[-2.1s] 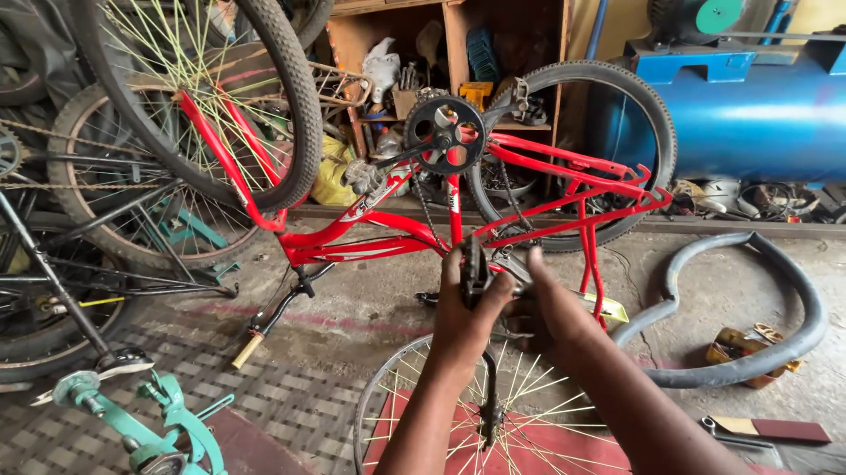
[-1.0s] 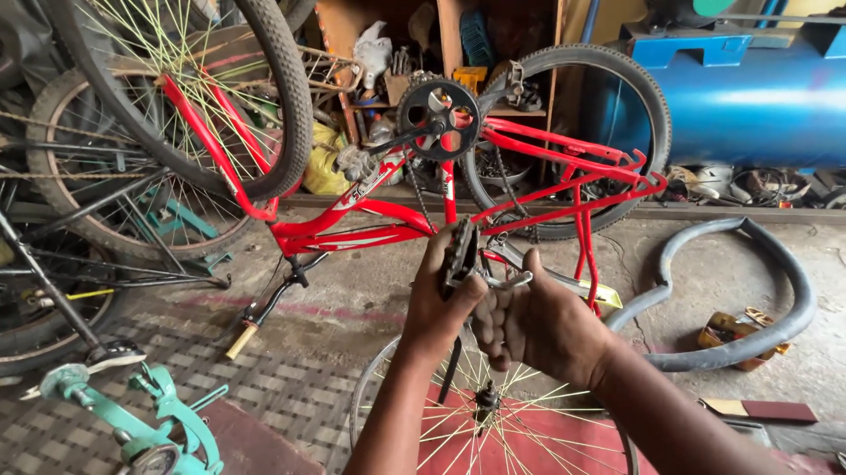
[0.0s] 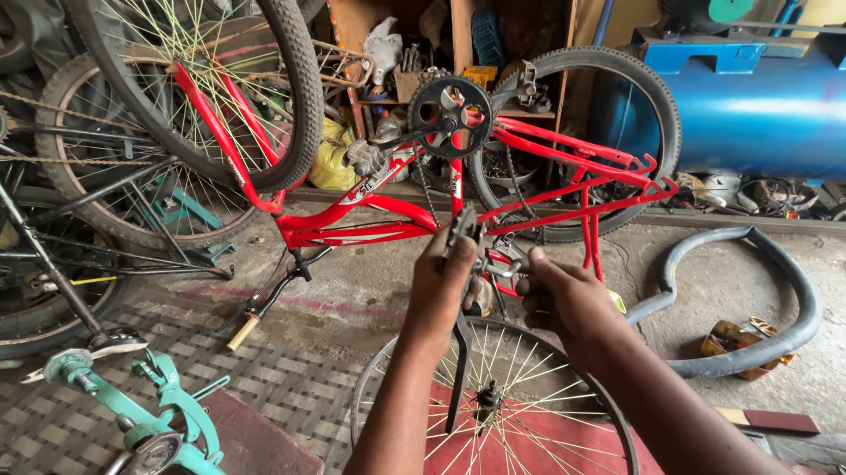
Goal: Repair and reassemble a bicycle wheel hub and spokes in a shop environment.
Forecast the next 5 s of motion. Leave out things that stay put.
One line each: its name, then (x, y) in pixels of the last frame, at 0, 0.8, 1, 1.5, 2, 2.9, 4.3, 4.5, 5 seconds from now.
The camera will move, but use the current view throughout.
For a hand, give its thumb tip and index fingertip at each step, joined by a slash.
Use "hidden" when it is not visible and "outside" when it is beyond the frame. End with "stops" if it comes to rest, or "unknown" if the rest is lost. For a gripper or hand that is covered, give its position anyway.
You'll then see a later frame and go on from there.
long-handled metal clamp wrench: (467, 310) (457, 315) (457, 317) (454, 317) (466, 319) (455, 345) (485, 314) (468, 304) (427, 303)
dark freewheel sprocket: (460, 235) (445, 230) (449, 232) (448, 230) (461, 233) (465, 246) (513, 280) (567, 229) (507, 295)
left hand: (466, 242)/(472, 217) (453, 233)/(465, 232) (461, 233)/(468, 228) (459, 232)/(467, 228) (478, 235)/(486, 228) (480, 240)/(491, 242) (546, 316)/(513, 240) (523, 308)/(488, 233) (356, 247)/(386, 251)
right hand: (536, 251)/(523, 273) (521, 285)/(508, 297) (516, 281)/(496, 303) (493, 302)/(497, 299) (516, 277)/(539, 211) (553, 244)/(513, 284) (544, 280)/(523, 250) (574, 231)/(572, 206) (501, 286)/(498, 302)

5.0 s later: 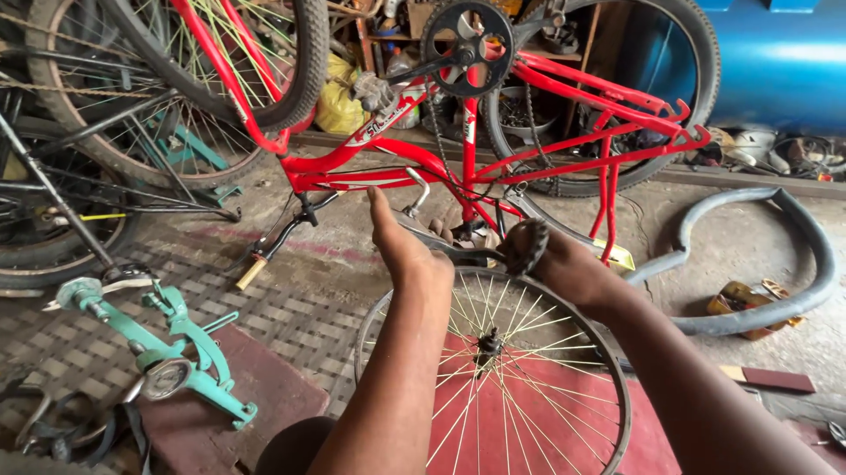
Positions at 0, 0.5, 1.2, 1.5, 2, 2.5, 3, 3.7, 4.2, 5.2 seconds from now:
bicycle wheel with pale green spokes and no tire: (488, 352) (488, 352) (483, 369) (489, 348) (455, 253) (453, 226) (449, 250) (437, 287) (444, 231) (506, 151)
long-handled metal clamp wrench: (443, 247) (555, 215) (843, 415) (787, 409) (575, 366) (554, 356) stops
dark freewheel sprocket: (526, 248) (595, 231) (735, 374) (724, 392) (576, 375) (583, 349) (591, 347) stops
left hand: (368, 190)/(399, 198) (524, 241)/(489, 213) outside (495, 454)/(504, 415) (415, 211)/(404, 182) (419, 210)/(400, 192) (442, 248)/(413, 217) (408, 233)/(385, 231) (352, 207)/(334, 180) (265, 146)/(225, 123)
right hand: (520, 239)/(515, 256) (601, 200)/(580, 219) (737, 376)/(738, 377) (731, 389)/(741, 390) (583, 385)/(593, 375) (586, 346)/(597, 348) (627, 230)/(637, 222) (540, 343)/(536, 313) (518, 296)/(531, 268) (512, 221)/(545, 193)

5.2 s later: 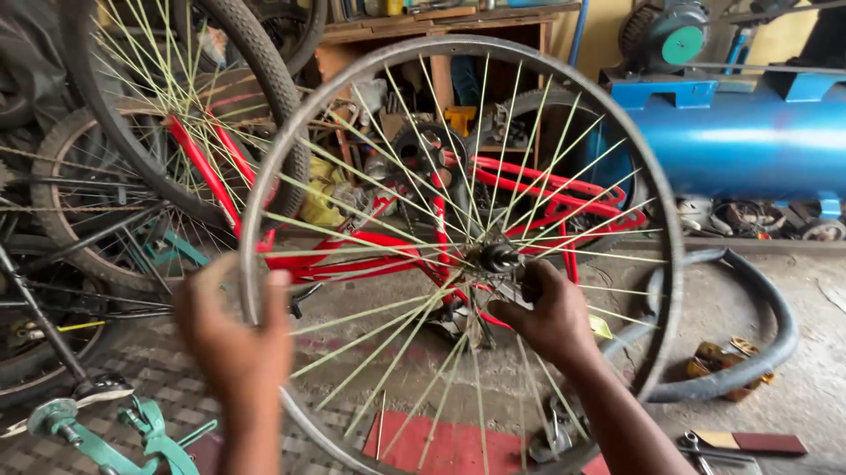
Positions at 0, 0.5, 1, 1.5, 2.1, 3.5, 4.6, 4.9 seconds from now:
bicycle wheel with pale green spokes and no tire: (478, 257) (465, 257) (465, 257) (458, 256) (459, 240) (461, 255) (448, 263) (455, 267)
left hand: (278, 273)/(244, 257) (448, 321)/(422, 301) (458, 326)/(423, 288) (456, 320)/(426, 290) (451, 311)/(427, 285) (452, 318)/(422, 298) (441, 320)/(407, 294) (448, 321)/(412, 294)
right hand: (495, 307)/(520, 279) (476, 306)/(505, 277) (475, 305)/(503, 272) (467, 312)/(494, 276) (462, 305)/(497, 285) (529, 249)/(531, 252) (523, 240)/(510, 232) (508, 237)/(490, 249)

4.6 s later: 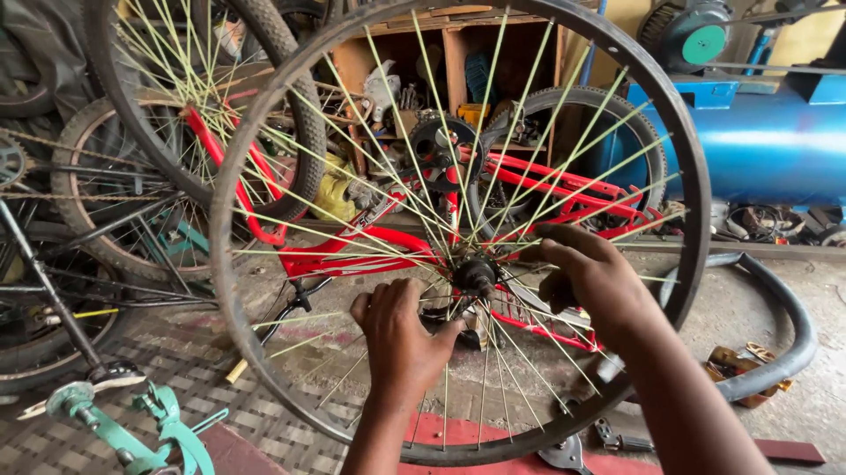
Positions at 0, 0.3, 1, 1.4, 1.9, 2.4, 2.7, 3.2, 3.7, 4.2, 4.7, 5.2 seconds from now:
bicycle wheel with pale green spokes and no tire: (469, 264) (476, 269) (475, 272) (478, 269) (477, 209) (470, 187) (455, 200) (465, 198) (467, 213) (481, 206) (482, 209) (470, 207)
left hand: (460, 322)/(427, 295) (467, 323)/(431, 294) (462, 326)/(431, 292) (466, 322)/(436, 297) (455, 271)/(426, 241) (418, 238)/(459, 243) (434, 231)/(447, 224) (441, 224)/(460, 211) (446, 237)/(466, 231) (460, 242)/(483, 235) (460, 240)/(484, 235) (447, 238)/(471, 237)
right hand: (549, 243)/(535, 235) (532, 239)/(513, 251) (522, 268)/(505, 249) (506, 270)/(506, 269) (543, 199)/(508, 207) (523, 188)/(500, 203) (515, 211)/(518, 215) (507, 243)/(500, 219) (522, 245)/(521, 228) (524, 247)/(525, 231) (529, 258)/(525, 240) (557, 221)/(575, 209)

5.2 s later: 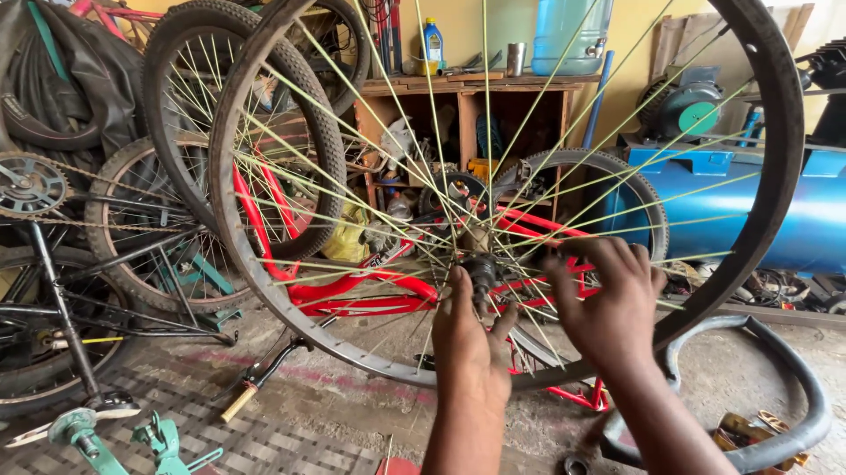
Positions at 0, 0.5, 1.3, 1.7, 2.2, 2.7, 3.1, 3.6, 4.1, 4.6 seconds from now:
bicycle wheel with pale green spokes and no tire: (476, 247) (502, 259) (533, 254) (520, 256) (494, 246) (513, 122) outside outside outside (619, 102)
left hand: (454, 272)/(475, 273) (482, 292)/(490, 283) (509, 354)/(477, 313) (467, 333)/(455, 311) (452, 325)/(443, 308) unknown
right hand: (551, 261)/(566, 252) (529, 303)/(546, 300) (566, 289)/(577, 312) (544, 295)/(544, 306) (533, 284)/(529, 292) (563, 135)/(562, 138) outside outside outside outside

